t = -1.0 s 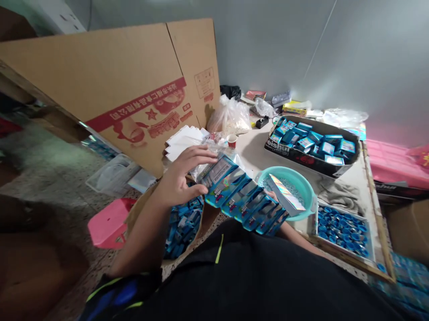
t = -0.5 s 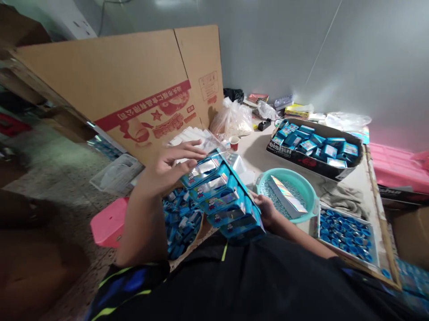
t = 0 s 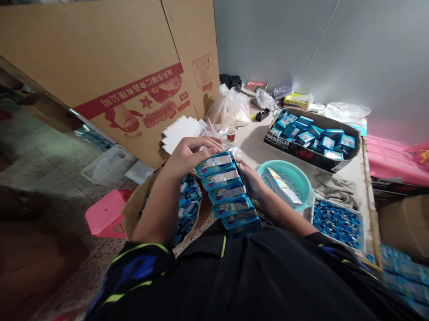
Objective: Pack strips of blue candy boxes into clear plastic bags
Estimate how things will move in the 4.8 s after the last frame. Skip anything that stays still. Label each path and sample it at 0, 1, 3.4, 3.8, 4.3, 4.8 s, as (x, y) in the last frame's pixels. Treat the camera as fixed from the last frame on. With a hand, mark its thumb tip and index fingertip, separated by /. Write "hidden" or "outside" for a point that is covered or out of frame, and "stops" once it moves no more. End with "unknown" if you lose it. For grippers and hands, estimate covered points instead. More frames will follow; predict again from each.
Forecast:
strip of blue candy boxes: (229, 193) (238, 191) (241, 206) (239, 195) (242, 196) (244, 198)
clear plastic bag: (228, 152) (231, 142) (242, 150) (237, 144) (237, 142) (231, 132)
left hand: (219, 152)/(221, 153) (221, 155)/(219, 154) (249, 155)/(239, 157) (233, 155)/(235, 156) (222, 165)/(223, 162) (217, 178)/(224, 175)
right hand: (236, 164)/(231, 162) (246, 154)/(255, 141) unknown

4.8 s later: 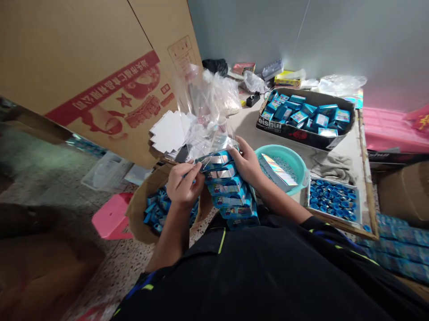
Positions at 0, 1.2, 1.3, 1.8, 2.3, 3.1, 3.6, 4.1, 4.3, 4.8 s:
strip of blue candy boxes: (229, 188) (231, 186) (232, 185) (230, 183) (227, 184) (239, 178) (236, 170) (225, 162) (223, 161) (228, 162)
clear plastic bag: (204, 120) (214, 113) (210, 112) (204, 120) (212, 132) (235, 124) (232, 111) (218, 108) (214, 111) (217, 105)
left hand: (199, 172)/(205, 167) (218, 146)/(212, 153) (219, 147)/(214, 153) (213, 166)/(209, 160) (200, 168)/(213, 155) (219, 163)/(226, 172) (215, 160)/(218, 158) (207, 149)/(204, 148) (205, 147)/(204, 138) (214, 142)/(215, 133)
right hand: (227, 146)/(226, 136) (219, 136)/(226, 123) (219, 137)/(228, 123) (227, 137)/(234, 131) (234, 149)/(241, 153) (256, 146)/(260, 144) (251, 139)/(256, 137) (236, 133)/(238, 133) (228, 133)/(231, 132) (230, 133)/(234, 133)

